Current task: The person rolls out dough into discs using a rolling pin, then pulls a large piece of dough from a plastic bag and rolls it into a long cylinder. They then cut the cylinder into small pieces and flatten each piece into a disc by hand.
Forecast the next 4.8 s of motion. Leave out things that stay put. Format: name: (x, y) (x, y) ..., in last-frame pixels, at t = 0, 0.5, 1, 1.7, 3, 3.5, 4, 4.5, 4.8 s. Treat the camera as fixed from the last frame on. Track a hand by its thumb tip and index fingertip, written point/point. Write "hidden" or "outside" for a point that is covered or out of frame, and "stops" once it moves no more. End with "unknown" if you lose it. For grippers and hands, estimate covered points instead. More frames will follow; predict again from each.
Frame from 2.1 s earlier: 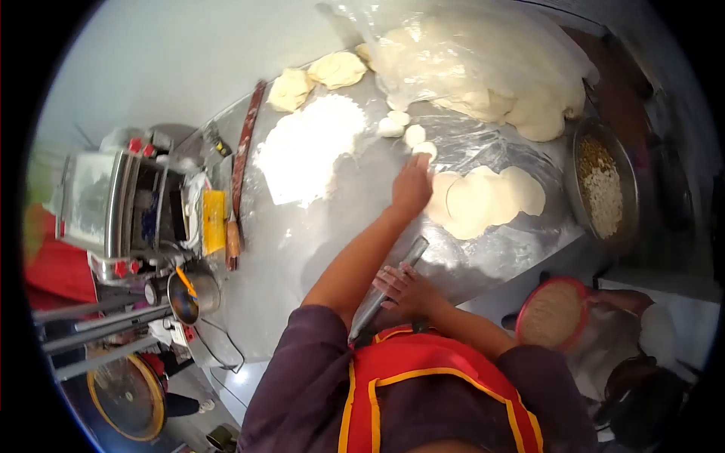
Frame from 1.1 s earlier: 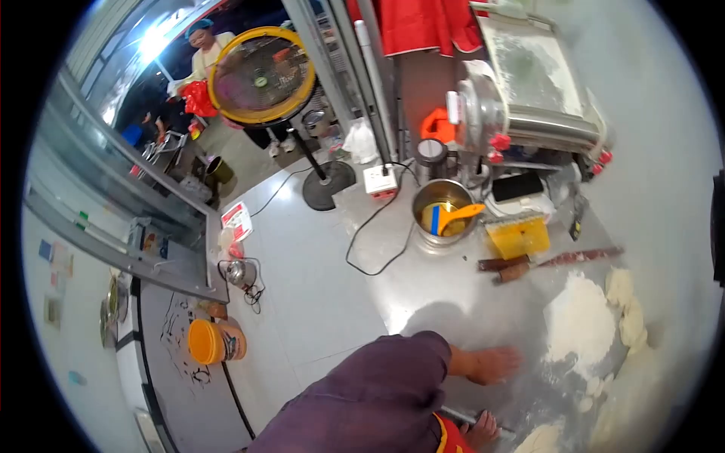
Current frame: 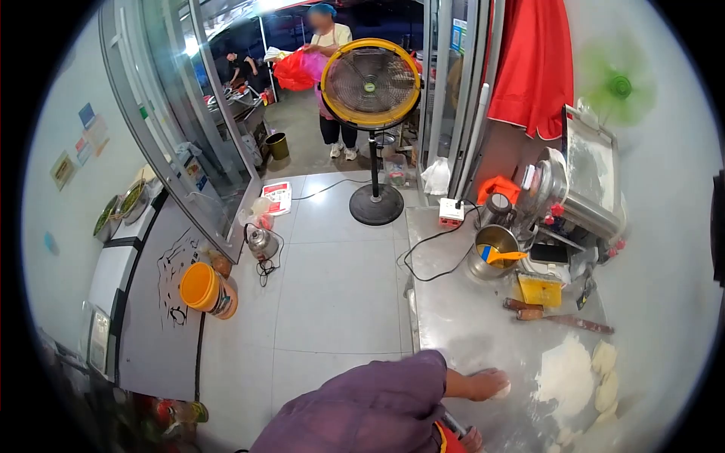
metal rolling pin: (458, 429) (459, 435) (464, 428) hidden (489, 411) (468, 428) (474, 425) (478, 419) (466, 431)
round dough piece: (500, 386) (500, 387) (482, 409) (477, 407) (486, 397) (481, 408) (483, 399) (481, 396) (507, 389)
left hand: (493, 395)/(505, 385) (498, 392)/(499, 389) (488, 406)/(489, 403) (486, 400)/(486, 398) (492, 393)/(488, 388) (484, 398)/(481, 396) (495, 387)/(490, 385) (494, 386)/(492, 384) (516, 385)/(516, 383)
right hand: (461, 427)/(479, 421) (458, 433)/(477, 427) (455, 429)/(464, 415) (490, 412)/(504, 409) (495, 400)/(512, 395) (466, 425)/(489, 422) (470, 417)/(493, 413) (476, 411)/(499, 406) (445, 428)/(472, 422)

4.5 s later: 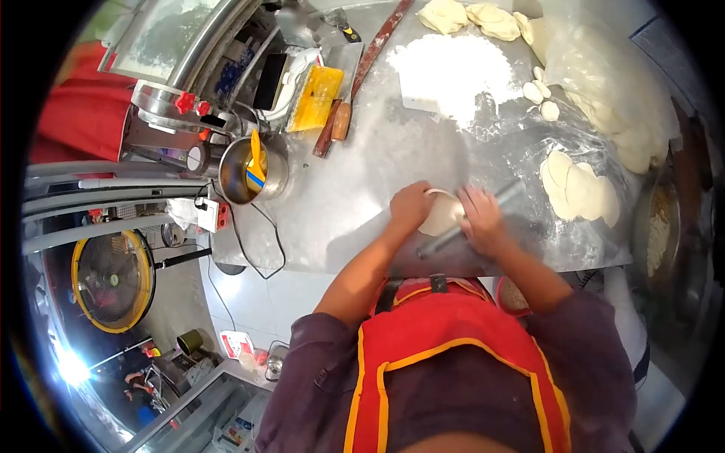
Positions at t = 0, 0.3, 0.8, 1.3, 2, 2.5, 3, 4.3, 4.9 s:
metal rolling pin: (471, 220) (483, 236) (484, 234) (467, 241) (459, 226) (453, 215) (466, 195) (483, 227) (481, 225)
round dough piece: (439, 212) (439, 175) (496, 122) (462, 184) (442, 202) (438, 208) (434, 215) (562, 150) (562, 150)
round dough piece: (549, 111) (549, 111) (549, 111) (549, 111) (549, 111) (549, 111) (549, 111) (476, 175) (466, 181)
left hand: (431, 192)/(427, 190) (437, 161)/(436, 158) (517, 146)/(520, 126) (470, 207)/(475, 187) (429, 183)/(424, 177) (438, 192)/(434, 189) (438, 190)/(431, 187) (478, 180)/(487, 166) (497, 176)/(500, 146)
right hand: (458, 219)/(461, 189) (471, 259)/(473, 230) (463, 256)/(472, 231) (467, 245)/(471, 221) (454, 191)/(453, 170) (450, 194)/(450, 168) (442, 182)/(449, 154) (466, 243)/(473, 220) (465, 242)/(472, 218)

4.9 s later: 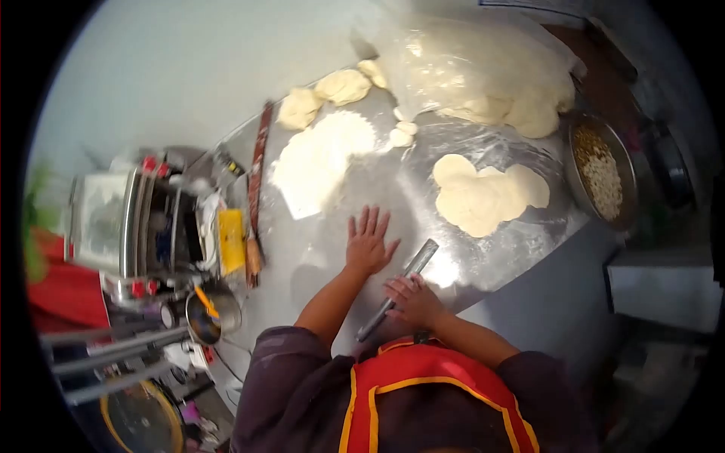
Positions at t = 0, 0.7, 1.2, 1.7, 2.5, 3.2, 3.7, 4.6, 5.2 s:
metal rolling pin: (398, 290) (367, 279) (362, 263) (365, 269) (398, 299) (395, 300) (403, 291) (400, 301) (388, 287)
round dough piece: (369, 259) (362, 269) (362, 269) (368, 265) (308, 258) (361, 243) (384, 280) (362, 281) (369, 282)
left hand: (394, 240)/(384, 213) (345, 288)/(325, 270) (339, 260)/(315, 239) (358, 268)/(354, 257) (380, 272)/(377, 249) (351, 243)/(344, 235) (376, 281)/(367, 274) (352, 273)/(350, 272) (359, 278)/(358, 275)
right hand: (390, 311)/(386, 289) (384, 273)/(382, 247) (373, 251)/(370, 223) (380, 265)/(374, 243) (407, 307)/(408, 287) (409, 306)/(408, 289) (399, 280)/(404, 256) (391, 290)/(393, 266) (375, 271)/(377, 248)

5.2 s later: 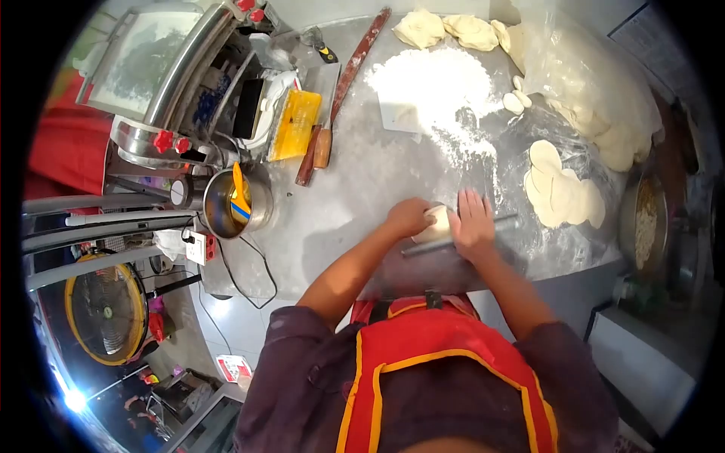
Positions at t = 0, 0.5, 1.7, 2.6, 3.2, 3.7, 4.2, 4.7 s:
metal rolling pin: (460, 236) (456, 234) (473, 256) (474, 259) (478, 251) (452, 204) (450, 221) (462, 247)
round dough piece: (433, 224) (429, 222) (540, 171) stops
round dough piece: (513, 103) (513, 103) (516, 102) (483, 160) (457, 203) (446, 214) (446, 214) (446, 205)
left hand: (431, 216)/(428, 212) (425, 213)/(421, 209) (524, 116)/(513, 97) (481, 192)/(478, 162) (458, 200)/(454, 192) (437, 205)/(421, 178) (432, 237)/(421, 206) (448, 188)/(438, 184)
right hand: (453, 215)/(465, 193) (448, 210)/(458, 187) (454, 271)/(459, 249) (455, 269)/(460, 248) (467, 239)/(471, 217) (473, 196)/(480, 176) (465, 234)/(476, 208) (483, 255)/(483, 240)

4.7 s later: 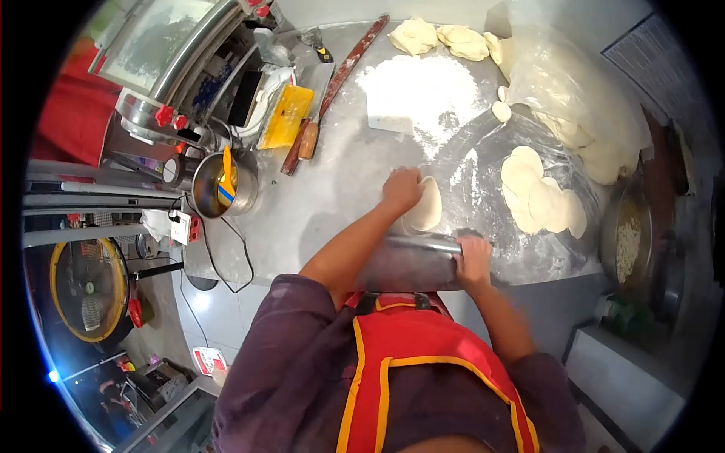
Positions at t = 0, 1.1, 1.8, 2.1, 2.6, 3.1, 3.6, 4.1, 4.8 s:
metal rolling pin: (436, 245) (445, 222) (440, 236) (441, 224) (436, 233) (435, 239) (436, 245) (441, 251) (436, 251)
round dough piece: (424, 204) (427, 204) (419, 218) (426, 210) (417, 209) (407, 217) (408, 221) (511, 181) (511, 181)
left hand: (425, 186)/(417, 182) (421, 194)/(417, 191) (408, 214)/(402, 214) (412, 201)/(409, 200) (405, 198)/(404, 197) (404, 199)/(398, 196) (429, 209)/(427, 202) (507, 125)/(512, 117) (444, 204)/(446, 178)
right hand: (457, 254)/(458, 239) (433, 200)/(445, 180) (432, 220)/(440, 204) (429, 212)/(438, 190) (430, 216)/(441, 193) (427, 228)/(439, 205) (426, 246)/(435, 222) (425, 261)/(434, 239) (426, 259)/(434, 238)

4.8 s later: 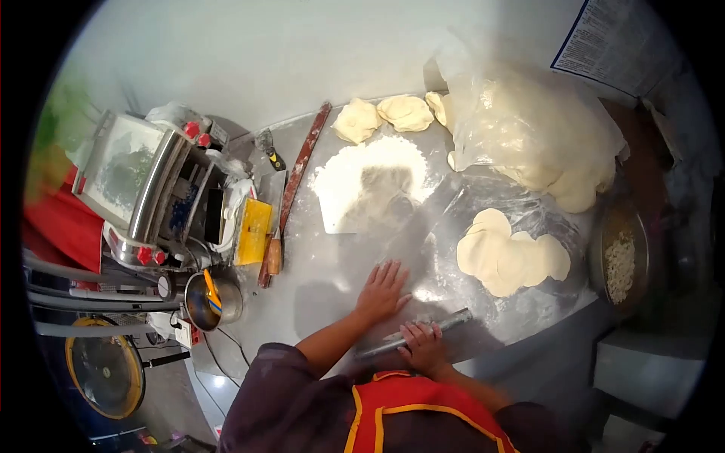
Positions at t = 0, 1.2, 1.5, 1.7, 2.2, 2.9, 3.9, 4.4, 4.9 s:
metal rolling pin: (413, 334) (403, 294) (408, 301) (413, 304) (490, 283) stops
translucent plastic bag: (532, 127) (532, 127) (532, 127) (532, 127) (546, 136) (558, 140) (553, 144) (553, 145) (545, 145)
left hand: (408, 295)/(406, 269) (376, 282)/(365, 257) (375, 291)/(365, 265) (372, 293)/(363, 269) (487, 222)/(486, 193) (559, 215)/(570, 209) (528, 208)/(534, 205) (542, 221)/(548, 218) (539, 221)/(536, 216)
right hand: (401, 347)/(404, 328) (408, 275)/(419, 252) (410, 293)/(421, 268) (510, 241)/(523, 226) (574, 182)/(588, 186) (611, 158)/(614, 154) (614, 190)/(613, 191) (576, 209)/(578, 205) (577, 220)/(577, 214)

